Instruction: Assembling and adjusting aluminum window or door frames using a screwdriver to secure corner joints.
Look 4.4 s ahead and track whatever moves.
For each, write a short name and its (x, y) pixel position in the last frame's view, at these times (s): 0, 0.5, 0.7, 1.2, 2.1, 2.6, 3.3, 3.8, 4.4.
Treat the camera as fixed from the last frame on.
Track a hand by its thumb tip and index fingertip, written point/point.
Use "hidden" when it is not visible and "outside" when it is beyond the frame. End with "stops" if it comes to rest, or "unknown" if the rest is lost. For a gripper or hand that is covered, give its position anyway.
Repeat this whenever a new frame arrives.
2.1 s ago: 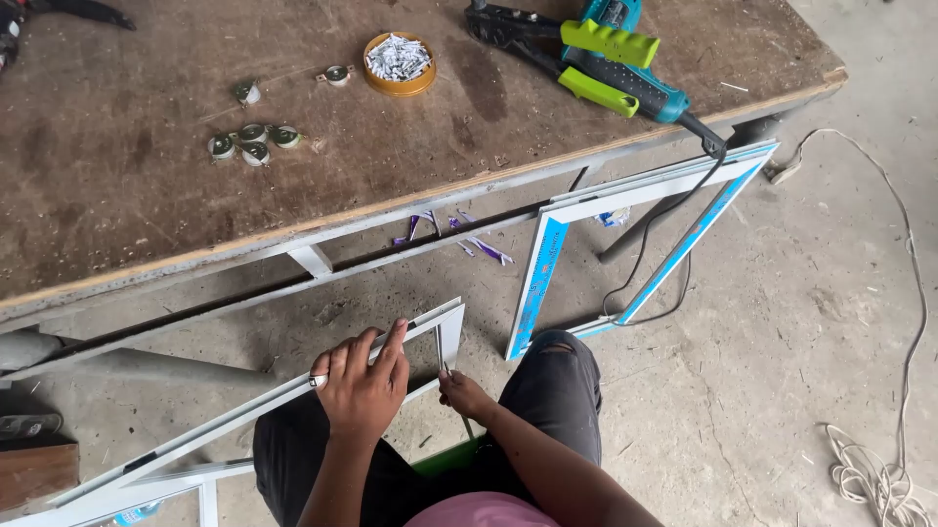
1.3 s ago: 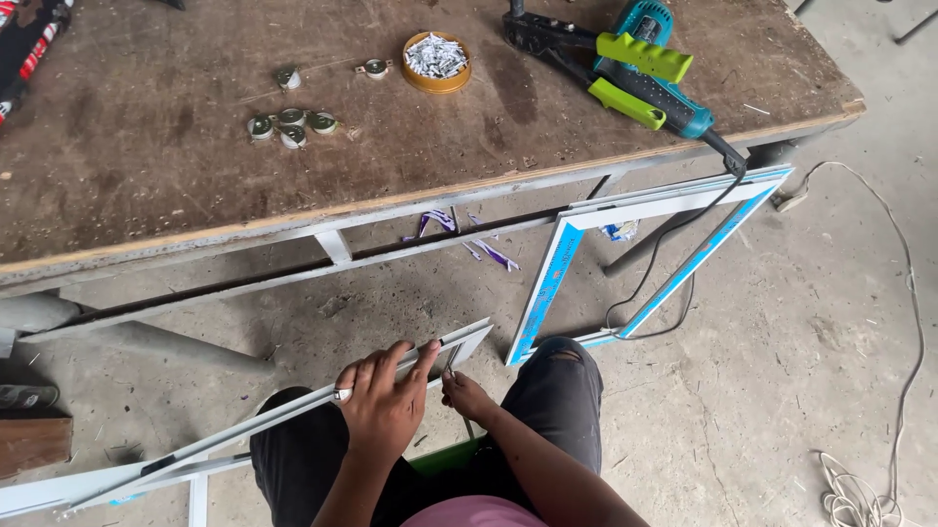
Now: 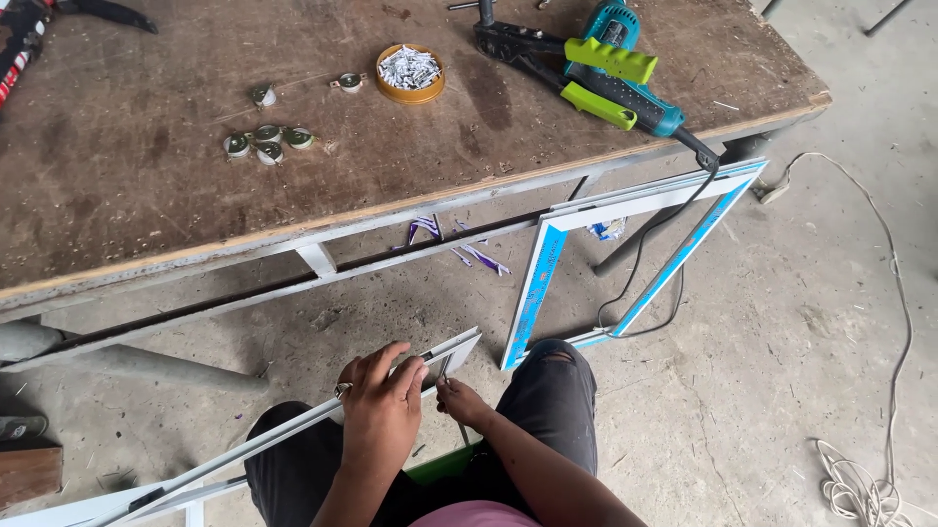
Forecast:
white aluminum frame with blue film: (293, 426) (296, 430) (300, 436) (262, 433) (282, 493) (294, 509) (297, 505) (288, 503) (293, 496)
long thin metal file: (454, 405) (456, 407) (457, 406) (459, 406) (569, 425) (465, 427) (463, 426) (495, 416) (508, 397)
left hand: (422, 371)/(420, 365) (422, 369)/(417, 376) (426, 388)/(414, 338) (405, 376)/(387, 377) (431, 424)/(418, 410) (439, 434)/(430, 419) (439, 429)/(428, 415) (423, 423)/(425, 404) (427, 423)/(424, 403)
right hand: (436, 377)/(439, 397) (436, 378)/(439, 398) (434, 380)/(438, 397) (440, 374)/(444, 396) (656, 458)/(603, 452) (462, 439)/(500, 456) (457, 436)/(494, 452) (486, 434)/(524, 445) (519, 382)/(525, 414)

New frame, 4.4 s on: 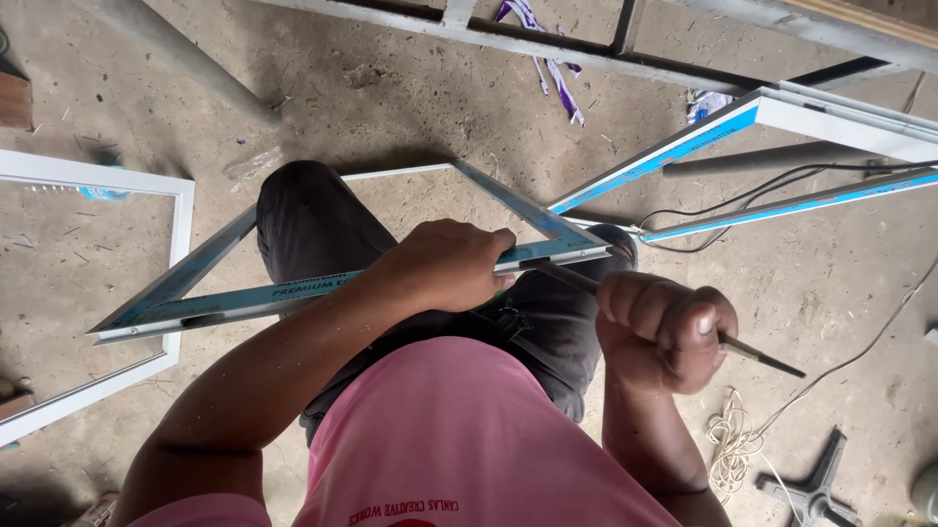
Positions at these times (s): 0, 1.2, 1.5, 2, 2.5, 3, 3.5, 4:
white aluminum frame with blue film: (334, 285) (327, 278) (322, 277) stops
long thin metal file: (667, 319) (656, 315) (668, 314) (669, 305) (672, 302) (682, 301) (679, 298) (664, 291)
right hand: (702, 314)/(674, 345) (679, 311)/(660, 338) (682, 308)/(668, 334) (686, 288)/(666, 321) (684, 282)/(666, 313) (703, 285)/(681, 318) (699, 281)/(675, 314) (677, 271)/(657, 310)

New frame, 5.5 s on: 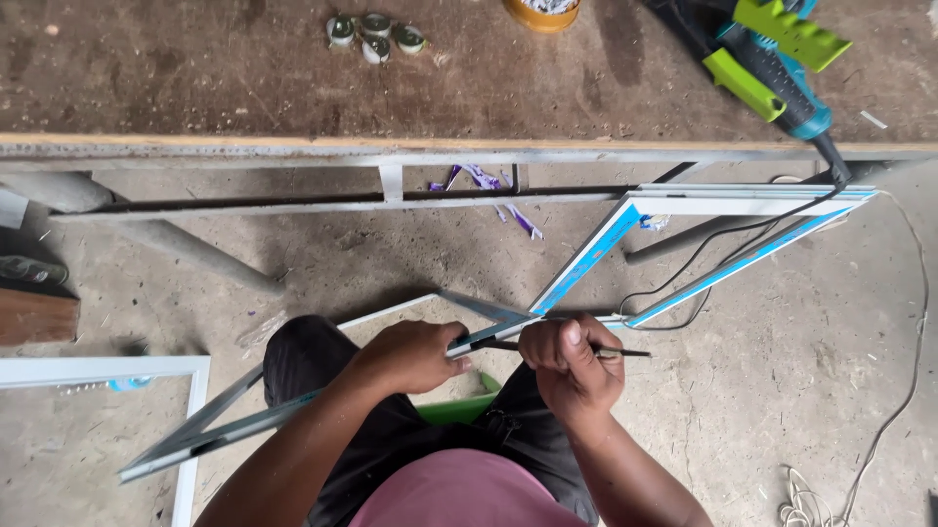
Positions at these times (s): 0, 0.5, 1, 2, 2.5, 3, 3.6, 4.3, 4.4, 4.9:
long thin metal file: (566, 348) (570, 349) (583, 372) (561, 398) (550, 381) (548, 376) (553, 372) (551, 367) (555, 368) (565, 356)
right hand: (569, 329)/(568, 366) (575, 329)/(569, 369) (626, 357)/(609, 388) (571, 392)/(565, 424) (542, 372)/(548, 401) (536, 361)/(548, 395) (547, 355)/(550, 389) (549, 355)/(552, 386) (555, 354)/(554, 386) (575, 339)/(569, 374)

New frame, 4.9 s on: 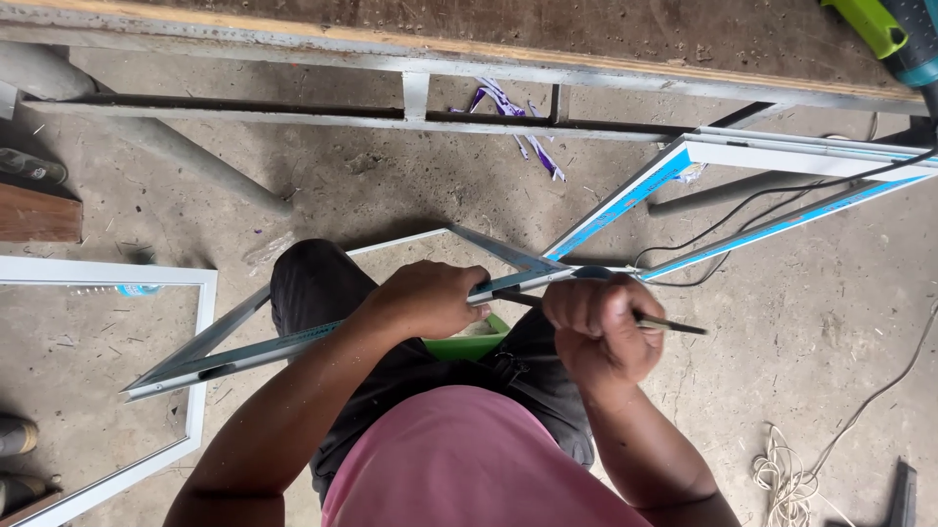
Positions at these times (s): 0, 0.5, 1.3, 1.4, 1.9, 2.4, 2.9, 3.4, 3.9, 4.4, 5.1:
long thin metal file: (601, 313) (601, 308) (600, 305) (605, 310) (598, 308) (601, 308) (591, 321) (584, 338) (682, 354) (622, 340) (620, 323)
right hand: (616, 296)/(601, 332) (622, 292)/(605, 328) (622, 288)/(602, 324) (632, 293)/(611, 330) (619, 289)/(598, 328) (629, 290)/(604, 327) (601, 309)/(587, 337) (593, 322)/(581, 358) (670, 353)/(712, 373) (636, 331)/(628, 356) (665, 307)/(654, 334)

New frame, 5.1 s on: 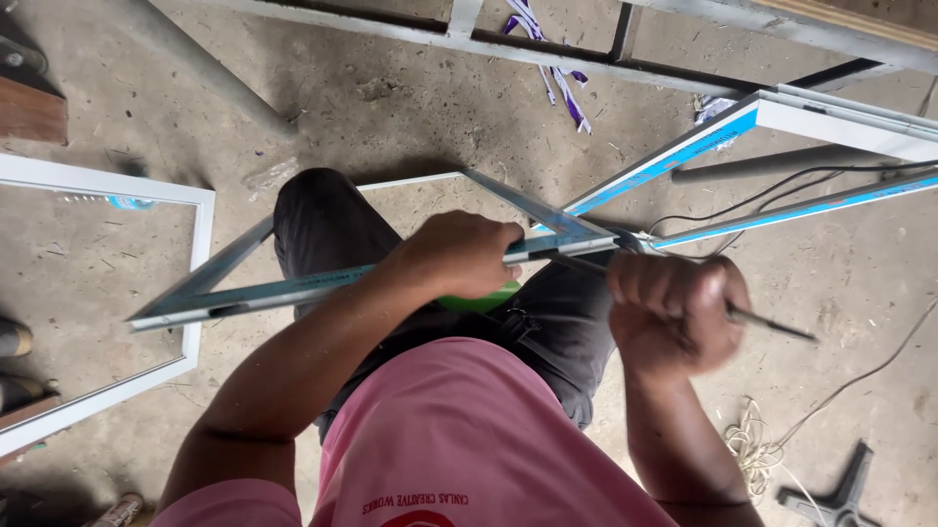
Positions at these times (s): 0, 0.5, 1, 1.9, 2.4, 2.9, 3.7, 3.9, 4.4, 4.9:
white aluminum frame with blue film: (352, 277) (355, 286) (352, 281) (351, 269) (348, 272) (350, 263) (349, 274) (351, 271) (341, 258) (298, 229)
long thin metal file: (680, 297) (688, 311) (721, 306) (658, 293) (648, 303) (662, 304) (636, 300) (628, 309) (554, 257) (392, 217)
left hand: (516, 269)/(508, 250) (517, 279)/(507, 261) (514, 272)/(503, 254) (513, 261)/(510, 235) (516, 256)/(511, 232) (514, 251)/(513, 226) (514, 257)/(514, 231) (514, 257)/(515, 231) (523, 250)/(512, 231) (447, 223)/(418, 220)
right hand: (742, 286)/(717, 313) (722, 301)/(699, 331) (737, 284)/(716, 310) (680, 278)/(651, 311) (665, 273)/(639, 305) (683, 281)/(644, 310) (653, 280)/(637, 312) (644, 301)/(626, 328) (497, 239)/(517, 253) (397, 227)/(408, 237)

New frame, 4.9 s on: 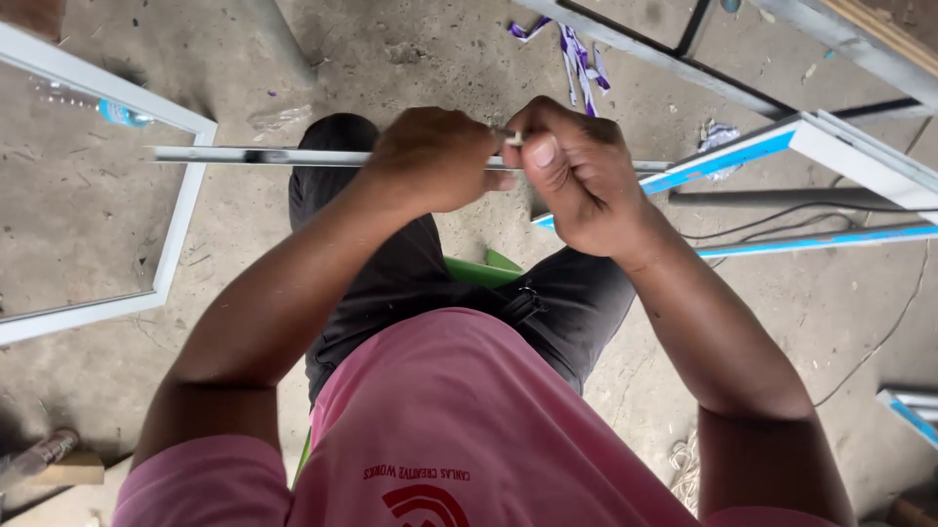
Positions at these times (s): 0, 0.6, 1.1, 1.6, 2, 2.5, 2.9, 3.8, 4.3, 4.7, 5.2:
white aluminum frame with blue film: (359, 158) (394, 173) (474, 180) (452, 185) (464, 186) (487, 179) (470, 187) (449, 193) (455, 137) outside outside
long thin metal file: (516, 138) (539, 189) (523, 214) (530, 202) (556, 191) (542, 209) (540, 214) (560, 213) (921, 260) (662, 217) (552, 223)
left hand: (511, 180)/(478, 173) (492, 210)/(500, 197) (495, 230)/(499, 217) (487, 212)/(485, 199) (505, 194)/(476, 198) (524, 182)/(487, 197) (512, 192)/(484, 199) (489, 202)/(477, 194) (521, 157)/(488, 150) (595, 131)/(599, 131) (604, 266)/(642, 247)
right hand: (537, 140)/(512, 167) (489, 210)/(489, 193) (464, 245)/(474, 220) (463, 238)/(477, 214) (497, 220)/(497, 191) (482, 234)/(469, 183) (477, 244)/(488, 224) (517, 255)/(505, 241) (902, 256)/(842, 218) (683, 186)/(661, 186) (594, 192)/(566, 193)

